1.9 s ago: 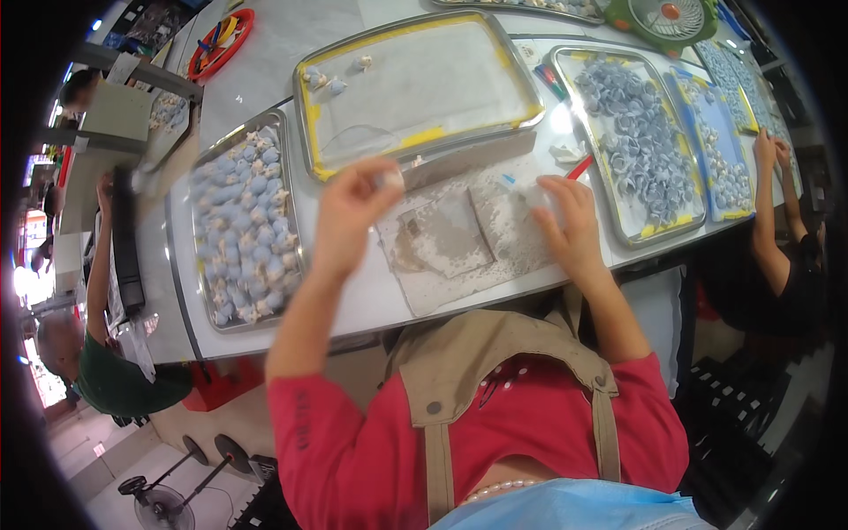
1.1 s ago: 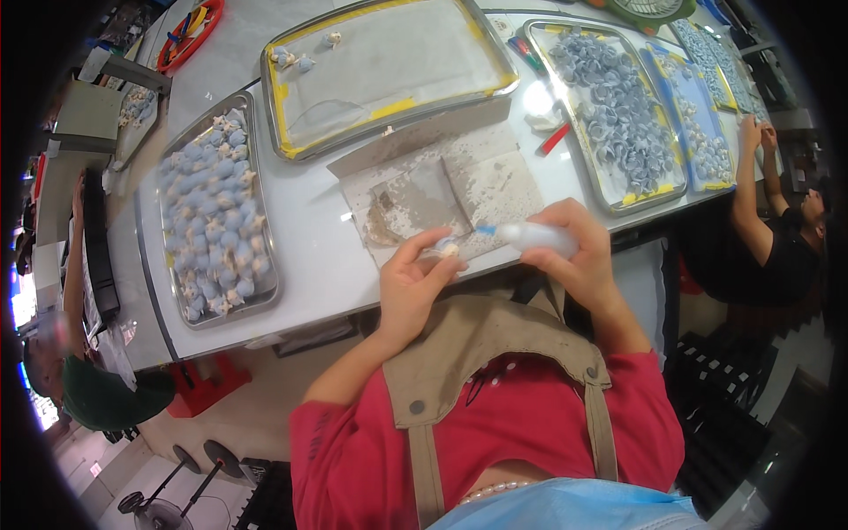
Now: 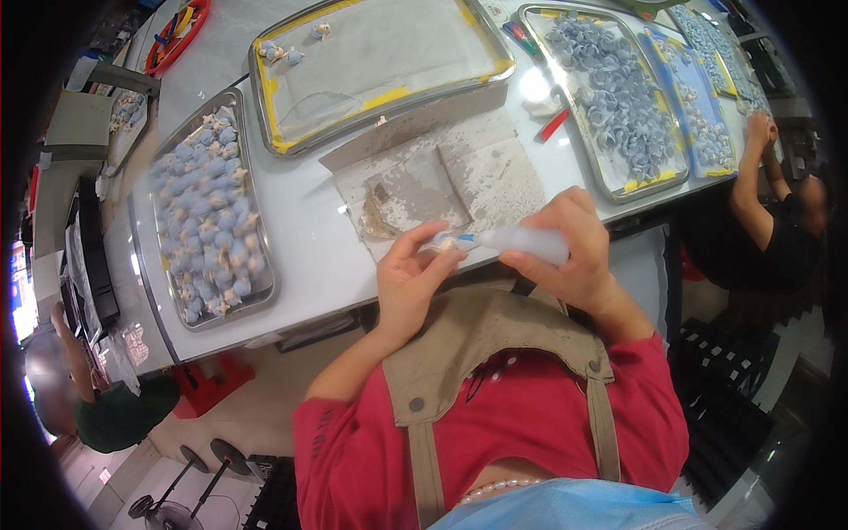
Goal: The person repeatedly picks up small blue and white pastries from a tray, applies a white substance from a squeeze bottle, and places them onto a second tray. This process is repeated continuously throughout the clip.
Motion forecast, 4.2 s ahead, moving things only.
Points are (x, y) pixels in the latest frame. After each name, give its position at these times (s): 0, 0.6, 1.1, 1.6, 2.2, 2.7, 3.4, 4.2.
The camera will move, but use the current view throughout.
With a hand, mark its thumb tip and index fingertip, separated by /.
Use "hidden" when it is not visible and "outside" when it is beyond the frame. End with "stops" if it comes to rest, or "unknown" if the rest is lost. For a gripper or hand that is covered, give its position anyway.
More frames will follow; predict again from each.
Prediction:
white squeeze bottle with blue nozzle: (526, 241) (529, 233) (493, 184) (492, 175) stops
small blue and white figurine: (444, 242) (441, 238) (448, 246) (468, 243) (464, 246) (467, 250) (475, 264) (299, 245)
small light blue shell cap: hidden hidden hidden (609, 140) (471, 243) (469, 248) (477, 261) (299, 242)
left hand: (452, 255)/(443, 226) (443, 249)/(436, 221) (429, 253)/(445, 227) (466, 250)/(466, 225) (468, 260)/(467, 225) (470, 267)/(467, 234) (476, 279)/(480, 243) (318, 224)/(304, 201)
right hand: (509, 255)/(531, 231) (515, 242)/(537, 218) (516, 178)/(524, 164) (607, 145)/(611, 132) (484, 261)/(485, 244) (492, 264)/(492, 252) (480, 297)/(462, 239) (458, 227)/(454, 187)

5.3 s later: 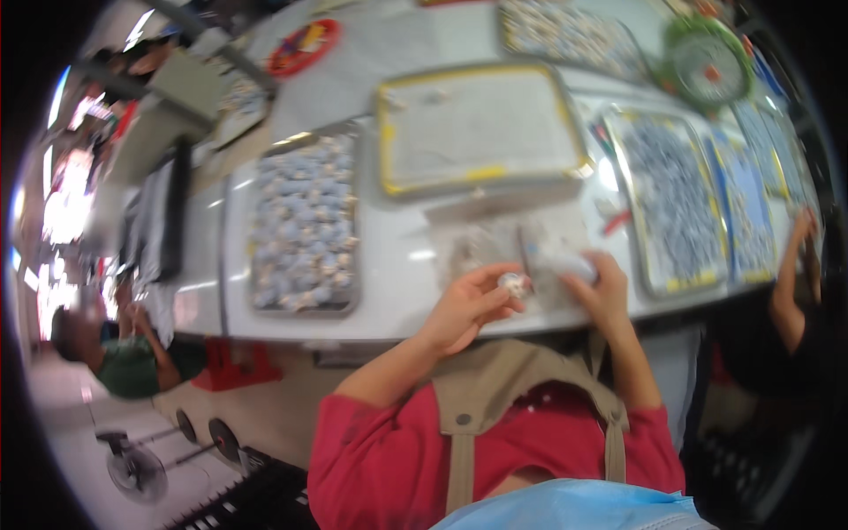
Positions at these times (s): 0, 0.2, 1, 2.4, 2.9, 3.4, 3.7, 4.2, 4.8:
white squeeze bottle with blue nozzle: (567, 265) (584, 281) (579, 322) (569, 256) stops
small blue and white figurine: (513, 284) (515, 305) (512, 312) (513, 306) (531, 311) (530, 301) (528, 313) (532, 312) (539, 324)
small light blue shell cap: hidden hidden hidden hidden (662, 237) (574, 298) (531, 313) (531, 312) (538, 325)
left hand: (506, 294)/(513, 268) (518, 315)/(517, 286) (516, 326)/(515, 298) (502, 313)/(510, 290) (526, 321)/(530, 297) (531, 325)/(533, 286) (529, 324)/(531, 290) (535, 329)/(536, 294) (533, 338)/(545, 312)
right hand: (567, 278)/(582, 258) (588, 288)/(594, 273) (566, 329)/(589, 312) (636, 251)/(641, 244) (653, 234)/(658, 230) (583, 304)/(580, 300) (543, 322)/(545, 312) (546, 326)/(548, 316) (537, 346)/(534, 297)

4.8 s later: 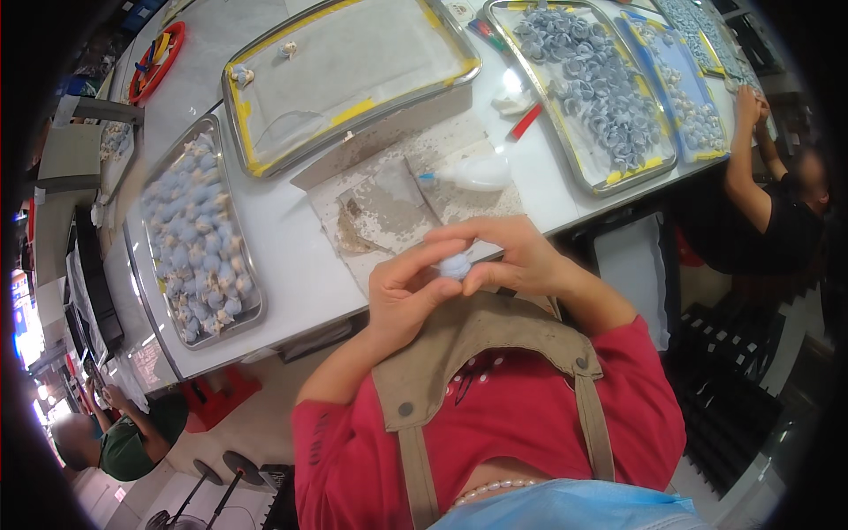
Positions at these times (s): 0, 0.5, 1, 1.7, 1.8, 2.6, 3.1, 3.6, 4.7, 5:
white squeeze bottle with blue nozzle: (474, 172) (474, 172) (474, 172) (474, 172) (474, 172) (509, 201) (512, 247) (511, 243) (468, 173) (468, 173)
small blue and white figurine: (289, 50) (289, 50) (289, 50) (289, 50) (302, 67) (428, 233) (432, 249) (430, 249) (416, 243) (433, 245)
small blue and white figurine: (244, 77) (244, 77) (244, 77) (262, 128) (271, 142) stops
left hand: (454, 282)/(460, 248) (457, 285)/(463, 260) (189, 212)/(178, 204) (286, 78)/(274, 74) (291, 52)/(282, 49) (432, 245)/(426, 215) (446, 262)/(434, 228) (443, 262)/(432, 228) (423, 261)/(413, 225) (439, 259)/(432, 226)
right hand: (461, 291)/(441, 235) (465, 291)/(446, 249) (489, 183)/(484, 160) (514, 172)/(511, 162) (507, 167)/(505, 155) (509, 209)/(516, 189) (494, 259)/(526, 229) (496, 253)/(525, 225) (512, 158)/(519, 150) (572, 109)/(581, 102)

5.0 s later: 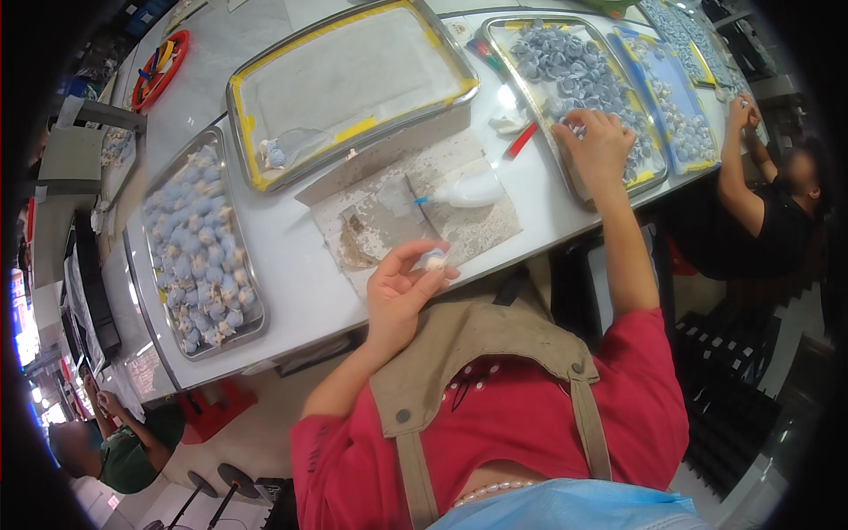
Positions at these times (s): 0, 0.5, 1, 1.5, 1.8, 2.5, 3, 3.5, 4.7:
small blue and white figurine: (433, 261) (438, 264) (434, 256) (438, 262) (442, 261) (437, 261) (454, 272) (456, 284) hidden
small light blue shell cap: hidden (570, 126) (468, 269) (443, 262) (443, 259) (439, 258) (455, 270) (457, 282) hidden
left hand: (438, 275)/(431, 243) (444, 276)/(437, 245) (446, 281)/(435, 240) (444, 277)/(436, 238) (445, 276)/(439, 242) (439, 270)/(439, 247) (451, 288)/(451, 259) (449, 294)/(455, 267) (188, 220)/(180, 207)
right hand: (565, 126)/(573, 119) (569, 127)/(573, 125) (494, 252)/(486, 251) (463, 269)/(462, 258) (465, 271)/(461, 263) (457, 266)/(456, 258) (457, 287)/(437, 247) (455, 304)/(438, 254) (488, 201)/(485, 183)

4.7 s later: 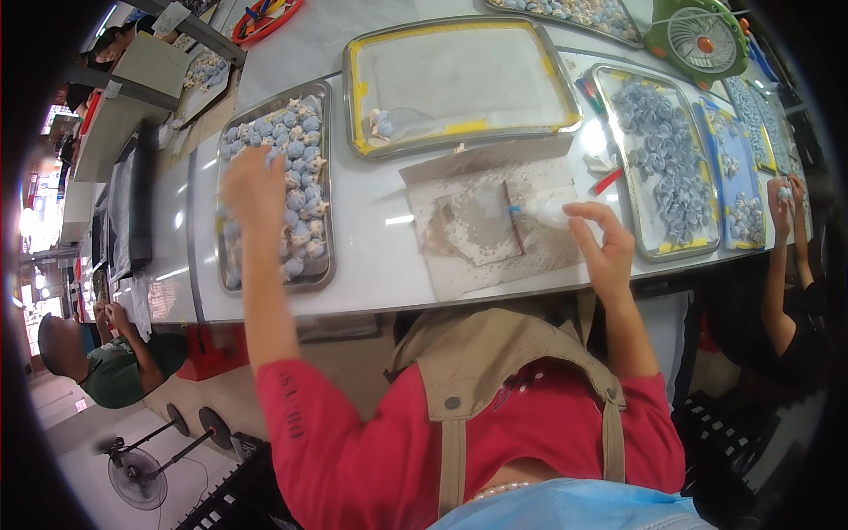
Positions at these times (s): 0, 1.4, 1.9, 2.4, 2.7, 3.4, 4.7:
white squeeze bottle with blue nozzle: (553, 211) (588, 263) (574, 281) (582, 276) (579, 275) (557, 212) (557, 212)
small blue and white figurine: (383, 129) (501, 264) (497, 270) (498, 267) (499, 268) (490, 266) (508, 260)
left hand: (276, 158)/(271, 143) (508, 279)/(505, 249) (509, 284)/(503, 253) (508, 283)/(501, 253) (509, 283)/(500, 253) (495, 286)/(491, 251) (508, 268)/(512, 243)
right hand: (571, 225)/(572, 209) (585, 266)/(595, 247) (556, 288)/(580, 269) (564, 282)/(587, 265) (563, 282)/(585, 265) (604, 205)/(612, 198) (527, 275)/(528, 261)

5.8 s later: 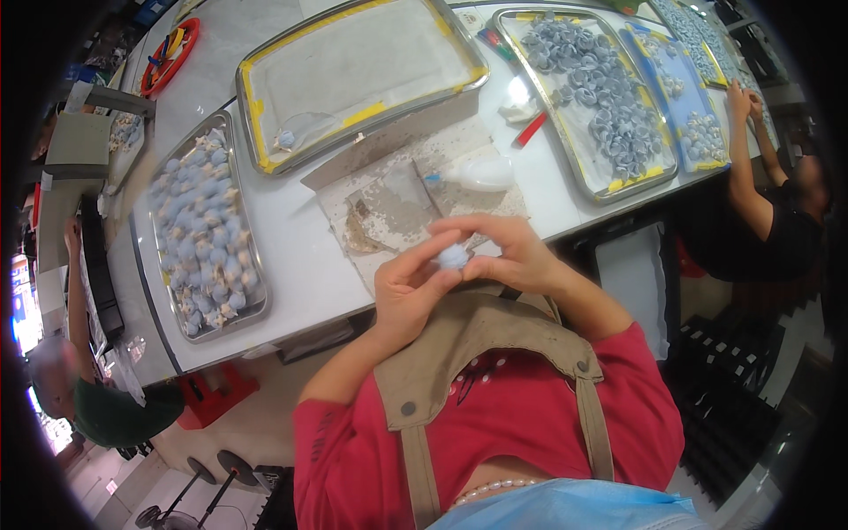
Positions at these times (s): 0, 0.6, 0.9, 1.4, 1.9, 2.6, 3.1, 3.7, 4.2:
white squeeze bottle with blue nozzle: (480, 174) (480, 174) (480, 174) (480, 174) (480, 174) (524, 200) (524, 205) (523, 241) (509, 246)
small blue and white figurine: (452, 258) (459, 275) (407, 262) hidden hidden hidden hidden hidden hidden
small blue and white figurine: (285, 139) (285, 139) (285, 139) (273, 140) (348, 168) (427, 235) (435, 249) stops
small light blue shell cap: (453, 256) (460, 273) (410, 261) hidden hidden hidden hidden hidden hidden
left hand: (452, 272)/(454, 236) (453, 288)/(464, 261) (395, 265)/(393, 234) (283, 143)/(270, 134) (361, 177)/(348, 144) (430, 253)/(422, 218) (424, 249)/(428, 226) (443, 259)/(432, 227) (446, 261)/(433, 228)
right hand: (461, 269)/(445, 222) (460, 290)/(439, 253) (441, 264)/(428, 232) (499, 177)/(498, 161) (494, 187)/(502, 157) (522, 212)/(527, 191) (519, 215)/(527, 194) (508, 251)/(533, 224) (495, 256)/(521, 230)

